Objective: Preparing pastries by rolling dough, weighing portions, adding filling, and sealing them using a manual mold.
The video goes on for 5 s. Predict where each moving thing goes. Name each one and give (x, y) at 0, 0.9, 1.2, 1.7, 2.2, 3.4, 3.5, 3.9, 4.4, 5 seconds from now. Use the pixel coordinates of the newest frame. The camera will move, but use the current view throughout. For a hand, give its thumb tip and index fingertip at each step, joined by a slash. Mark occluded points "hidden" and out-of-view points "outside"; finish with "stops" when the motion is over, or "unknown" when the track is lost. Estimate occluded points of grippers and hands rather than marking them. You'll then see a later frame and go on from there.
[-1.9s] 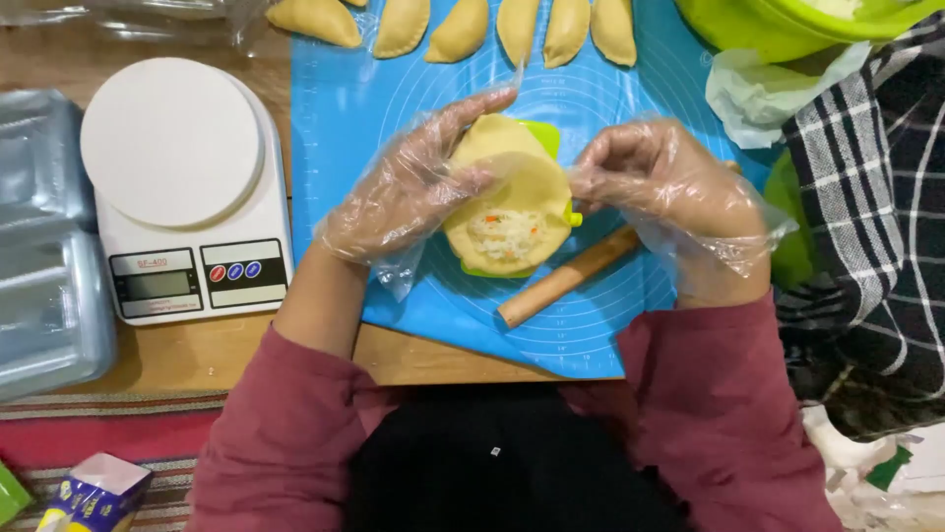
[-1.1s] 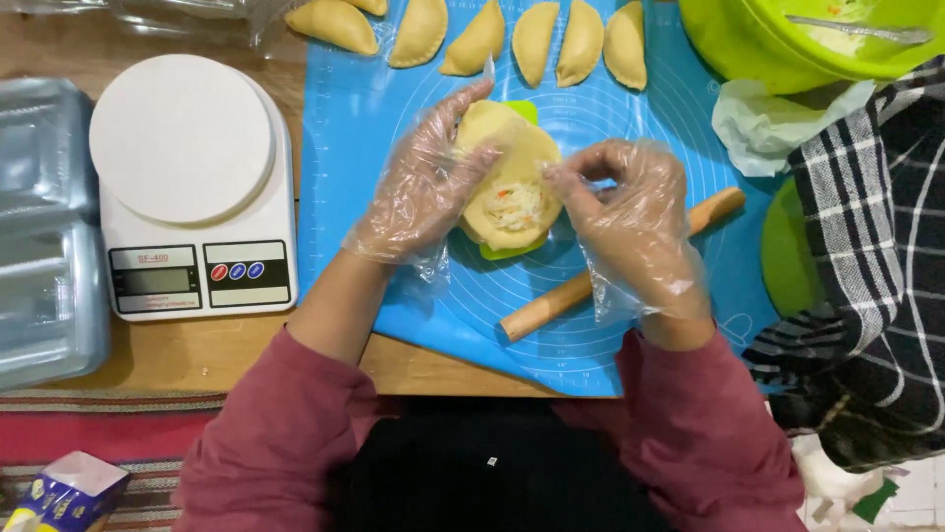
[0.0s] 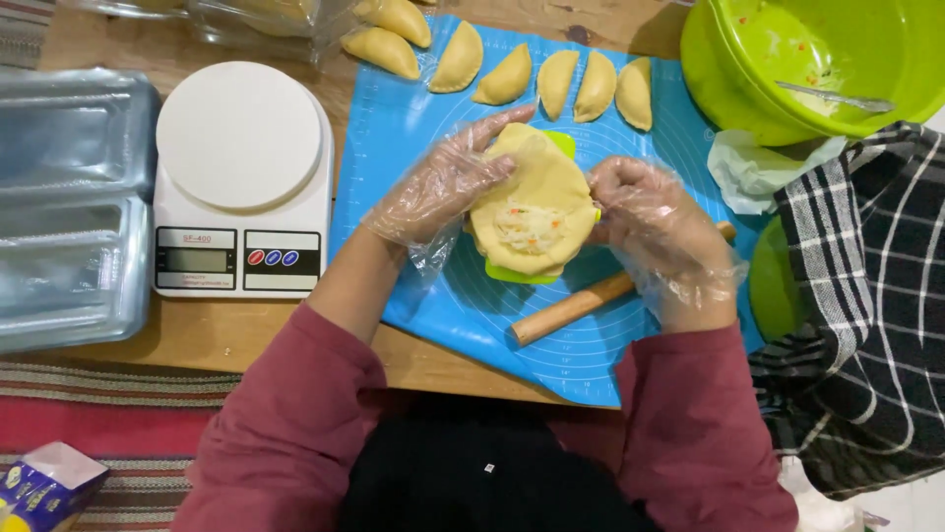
green plastic pastry mold: (532, 208) (547, 195) (540, 201) (542, 197) (526, 191) (568, 204) (580, 201) (601, 241) (593, 233) (578, 206)
filled yellow pastry: (532, 201) (548, 187) (536, 192) (539, 189) (521, 195) (582, 213) (591, 210) (620, 252) (611, 238) (593, 204)
left hand: (527, 166)/(546, 113) (538, 167)/(548, 131) (520, 178)/(536, 130) (466, 106)/(518, 156) (482, 103)/(511, 132) (553, 226)/(575, 168) (571, 225)/(586, 168) (590, 270)/(596, 220) (589, 255)/(591, 208) (596, 240)/(572, 189)
right hand: (585, 193)/(589, 187) (595, 176)/(603, 179) (585, 193)/(580, 169) (580, 193)/(581, 168) (580, 225)/(576, 195) (562, 231)/(591, 168) (602, 266)/(612, 161) (702, 233)/(625, 208) (731, 219)/(627, 210) (694, 150)/(604, 171)

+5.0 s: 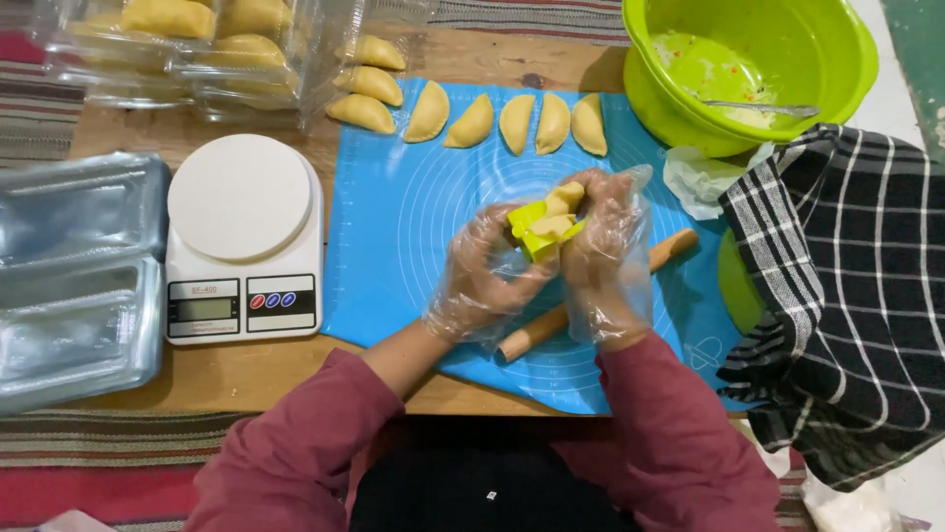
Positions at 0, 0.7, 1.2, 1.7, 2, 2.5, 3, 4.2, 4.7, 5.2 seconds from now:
green plastic pastry mold: (537, 228) (520, 224) (467, 207) (471, 207) (482, 210) (482, 210) (479, 207) (499, 235) (512, 258) (518, 291)
filled yellow pastry: (551, 225) (534, 213) (489, 199) (495, 199) hidden hidden hidden hidden hidden hidden
scrap of excess dough: hidden hidden hidden hidden hidden (518, 206) (508, 207) (543, 226) (545, 239) (546, 262)
left hand: (556, 255)/(530, 213) (550, 245)/(523, 213) (445, 168)/(484, 179) (456, 171)/(489, 178) (474, 175)/(498, 183) (476, 168)/(498, 177) (471, 164)/(494, 174) (504, 205)/(517, 204) (534, 249)/(529, 222) (530, 296)/(546, 277)
right hand: (629, 169)/(558, 195) (589, 164)/(536, 197) (553, 198)/(559, 179) (477, 256)/(458, 243) (487, 254)/(472, 252) (517, 225)/(527, 233) (489, 243)/(491, 230) (520, 247)/(551, 224) (530, 241)/(550, 244) (538, 260)/(555, 259)

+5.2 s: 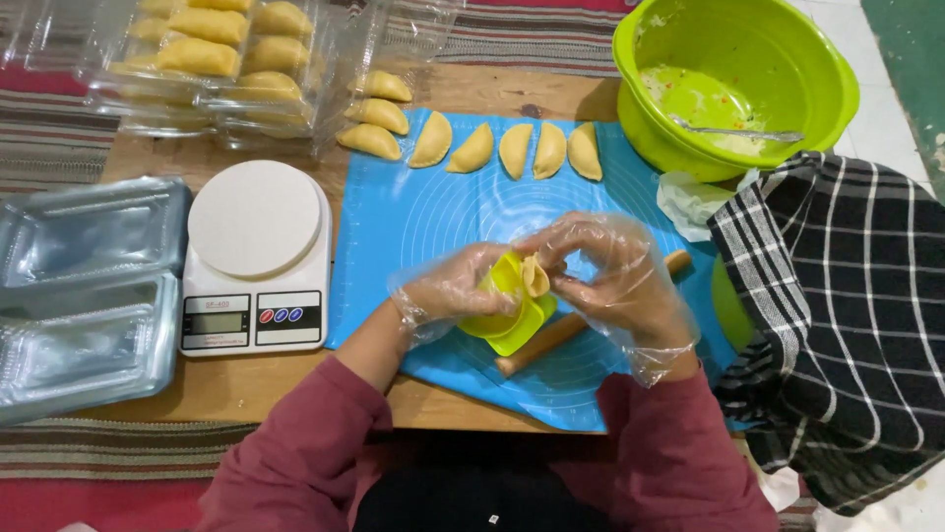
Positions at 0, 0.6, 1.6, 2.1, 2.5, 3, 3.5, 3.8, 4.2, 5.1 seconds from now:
green plastic pastry mold: (509, 303) (514, 292) (484, 242) (485, 244) (508, 263) (488, 240) (516, 219) (502, 217) (505, 229) (525, 237)
scrap of excess dough: (534, 275) (543, 216) (856, 362) outside (781, 324) stops
black and white checkered cloth: (827, 318) (827, 318) (844, 269) (792, 280) stops
left hand: (520, 308)/(537, 290) (522, 305)/(521, 274) (497, 236)/(493, 229) (500, 231)/(490, 223) (521, 268)/(512, 248) (503, 256)/(506, 230) (522, 263)/(511, 194) (515, 243)/(512, 193) (506, 232)/(521, 208) (482, 230)/(519, 213)
right hand: (525, 273)/(541, 272) (559, 243)/(568, 222) (821, 327)/(818, 348) outside (833, 259)/(809, 268) (494, 273)/(515, 236) (518, 264)/(553, 225) (502, 278)/(530, 223) (525, 255)/(534, 238) (597, 210)/(591, 206)

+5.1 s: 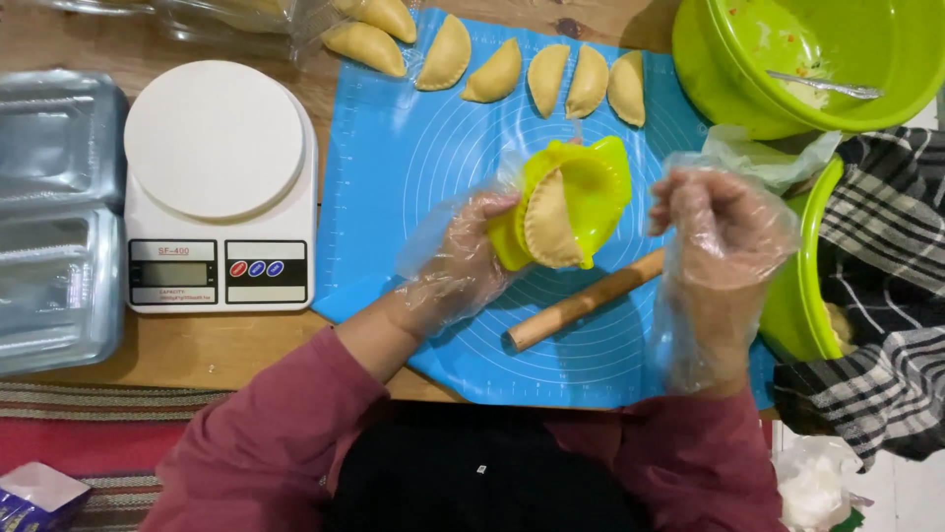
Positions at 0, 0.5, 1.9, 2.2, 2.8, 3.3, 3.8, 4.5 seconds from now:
green plastic pastry mold: (569, 202) (549, 208) (556, 202) (554, 200) (561, 199) (553, 197) (531, 191) (547, 214)
filled yellow pastry: (549, 220) (560, 227) (588, 226) (600, 223) (640, 247) (614, 224) (722, 163) (671, 107)
left hand: (519, 191)/(561, 171) (533, 200)/(545, 203) (550, 157)/(564, 184) (540, 155)/(555, 178) (530, 155)/(548, 176) (523, 155)/(542, 174) (502, 156)/(512, 163) (506, 182)/(504, 145)
right hand: (680, 185)/(672, 179) (568, 247)/(564, 207) (583, 247)/(575, 206) (599, 240)/(597, 197) (651, 273)/(646, 204) (611, 249)/(617, 202) (718, 156)/(734, 143) (653, 109)/(673, 91)

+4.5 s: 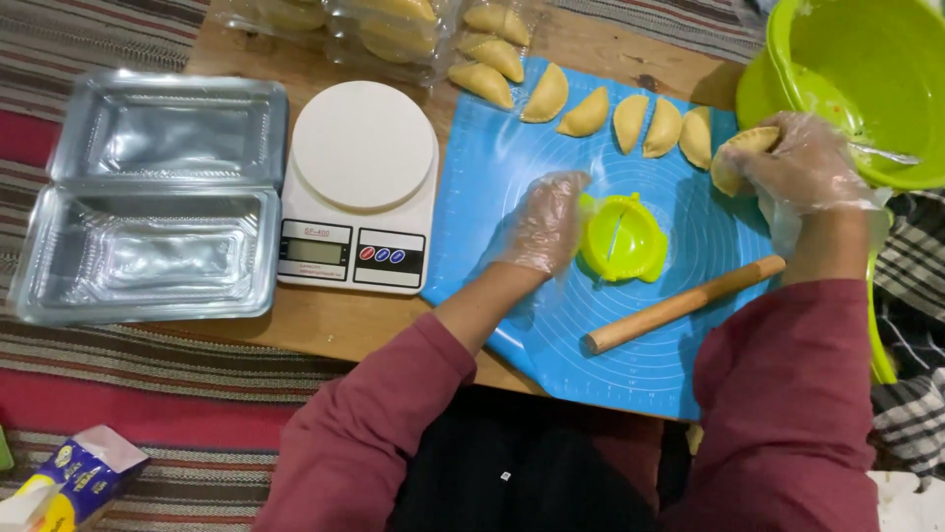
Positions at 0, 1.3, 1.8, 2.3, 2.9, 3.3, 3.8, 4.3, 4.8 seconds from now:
green plastic pastry mold: (620, 238) (571, 284) stops
filled yellow pastry: (740, 157) (542, 154) stops
clear plastic clamshell container: (162, 189) (162, 189) (188, 193) (177, 198) (166, 202) (167, 204) (165, 206) (435, 189) (493, 268)
left hand: (585, 207)/(588, 175) (202, 295)/(229, 300) (186, 332)/(210, 311) (202, 330)/(225, 311) (199, 343)/(222, 321) (208, 322)/(213, 318) (120, 328)/(155, 312) (526, 371)/(560, 345) (449, 279)/(439, 228)
right hand: (728, 156)/(744, 144) (597, 266)/(573, 205) (651, 330)/(638, 281) (656, 336)/(644, 287) (681, 349)/(666, 304) (687, 357)/(669, 309) (690, 365)/(672, 315) (675, 360)/(609, 242) (608, 292)/(574, 249)

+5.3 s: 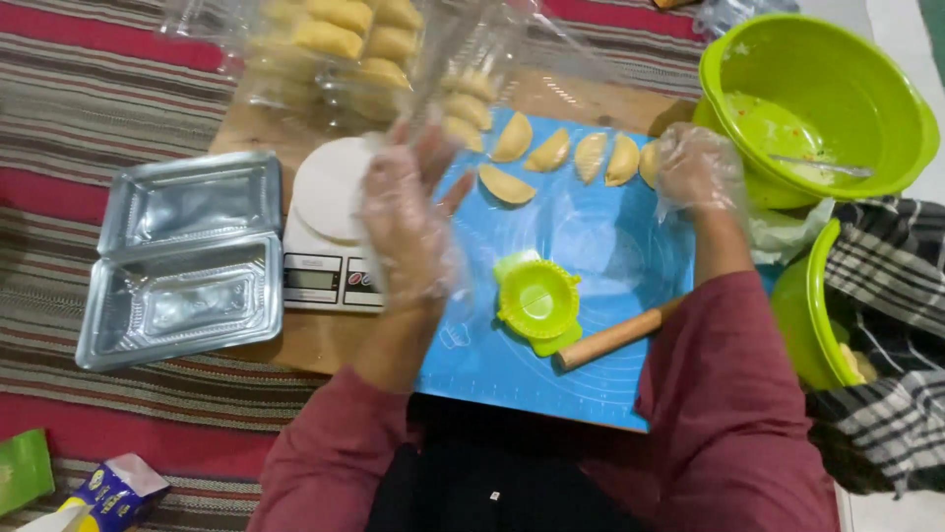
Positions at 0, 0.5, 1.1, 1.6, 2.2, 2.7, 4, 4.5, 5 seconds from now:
filled yellow pastry: (650, 163) (650, 163) (650, 163) (650, 163) (650, 163) (657, 161) (661, 156) (593, 188) (535, 226)
clear plastic clamshell container: (487, 96) (565, 138) (576, 165) (579, 165) (576, 160) (568, 159) (561, 156) (566, 161) (568, 164)
left hand: (392, 154)/(406, 124) (493, 150)/(512, 139) (493, 148)/(507, 147) (495, 149)/(510, 148) (483, 144)/(495, 140) (472, 141)/(489, 136) (473, 147)/(493, 142) (492, 152)/(520, 151) (489, 155)/(517, 154)
right hand: (672, 137)/(682, 146) (686, 132)/(695, 123) (640, 147)/(654, 131) (650, 145)/(655, 135) (686, 145)/(692, 144) (661, 147)/(672, 170) (665, 144)/(677, 127) (594, 193)/(593, 158) (528, 231)/(516, 203)

